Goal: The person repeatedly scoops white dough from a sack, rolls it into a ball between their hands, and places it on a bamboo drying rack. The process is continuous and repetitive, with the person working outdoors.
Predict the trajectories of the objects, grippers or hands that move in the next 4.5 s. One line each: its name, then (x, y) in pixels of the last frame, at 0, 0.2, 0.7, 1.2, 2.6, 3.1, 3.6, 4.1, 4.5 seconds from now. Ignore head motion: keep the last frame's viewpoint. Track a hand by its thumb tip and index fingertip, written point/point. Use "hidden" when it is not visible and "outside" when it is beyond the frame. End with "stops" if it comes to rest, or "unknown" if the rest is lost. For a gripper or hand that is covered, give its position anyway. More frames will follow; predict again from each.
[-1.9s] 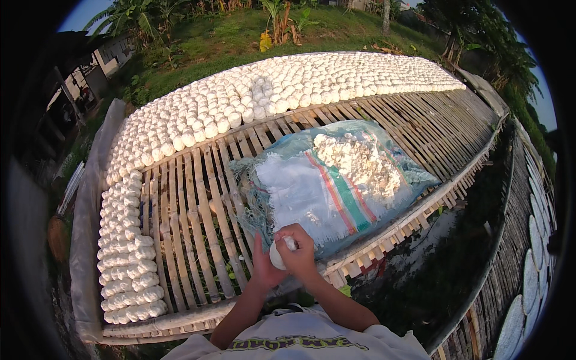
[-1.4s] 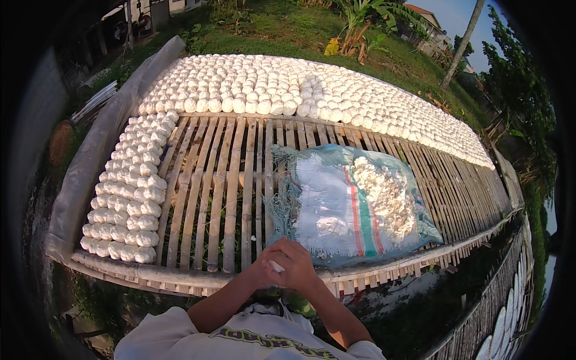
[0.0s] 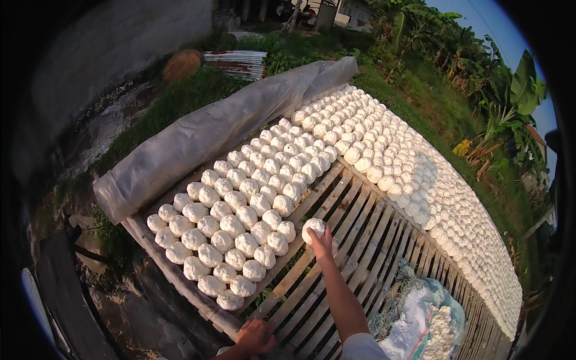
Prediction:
white dough ball: (313, 230) (295, 218) stops
left hand: (272, 338)/(269, 328) (274, 340)/(269, 330) (267, 340)/(265, 331) (272, 317)/(271, 313) (357, 349)/(354, 347) (358, 346)/(354, 344) (355, 339)/(349, 337) stops
right hand: (308, 228)/(318, 221) (293, 221)/(300, 209) (315, 230)/(318, 224) (373, 353)/(368, 347) (418, 323)/(422, 322) (429, 326)/(432, 325) (450, 306)/(453, 303) (417, 342)/(422, 341) (418, 342)/(423, 339)

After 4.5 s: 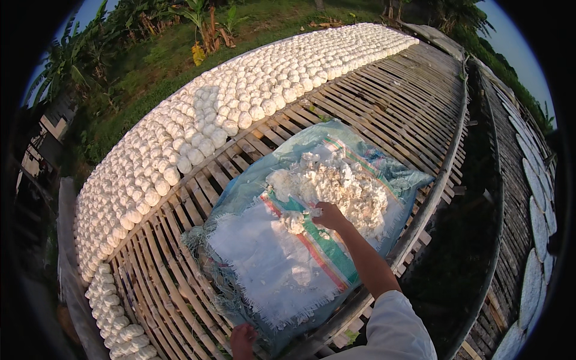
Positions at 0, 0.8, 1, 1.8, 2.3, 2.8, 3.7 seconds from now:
white dough ball: (296, 221) (297, 214) (305, 223) (283, 295) (287, 306) (284, 309) (279, 335)
left hand: (242, 328)/(243, 326) (241, 323)/(243, 321) (259, 294)/(263, 289) (262, 294)/(274, 282) (259, 302)/(277, 290) (253, 311)/(271, 296) (260, 311)/(286, 306)
right hand: (311, 221)/(313, 208) (290, 212)/(292, 205) (303, 218)/(301, 212) (273, 301)/(277, 279) (274, 319)/(281, 297) (269, 326)/(274, 305) (273, 353)/(265, 346)

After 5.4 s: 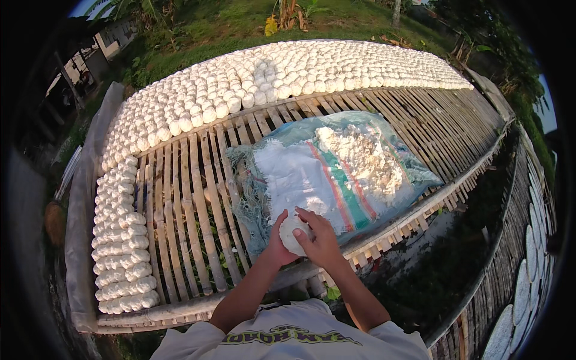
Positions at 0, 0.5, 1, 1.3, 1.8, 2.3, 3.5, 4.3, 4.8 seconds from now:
white dough ball: (294, 235) (289, 236) (289, 242) (282, 244) (245, 268) (194, 305) (174, 306) (171, 249) (145, 199)
left hand: (283, 210)/(309, 213) (274, 213)/(298, 211) (274, 219)/(294, 219) (261, 227)/(288, 226) (242, 251)/(259, 248) (200, 273)/(217, 274) (181, 286)/(191, 281) (188, 293)/(177, 286) (202, 302)/(191, 298)
right hand: (289, 236)/(300, 209) (281, 244)/(295, 215) (276, 246)/(287, 222) (268, 257)/(281, 226) (235, 277)/(237, 250) (190, 311)/(184, 299) (175, 312)/(170, 291) (173, 241)/(177, 237) (144, 205)/(147, 191)

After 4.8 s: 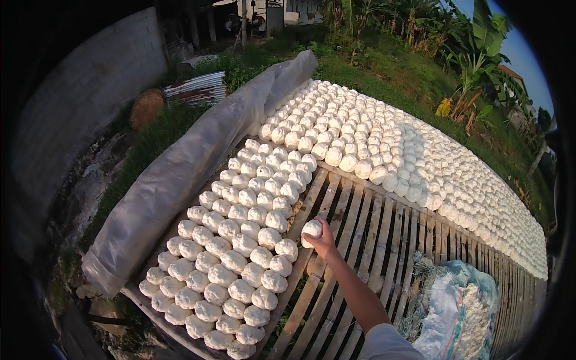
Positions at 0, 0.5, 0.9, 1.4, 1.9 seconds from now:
white dough ball: (311, 232) (289, 230) (285, 207) stops
left hand: outside outside outside/(278, 359) outside outside
right hand: (301, 234)/(312, 217) (294, 223)/(298, 216) (370, 320)/(358, 315) outside (469, 340)/(476, 343)

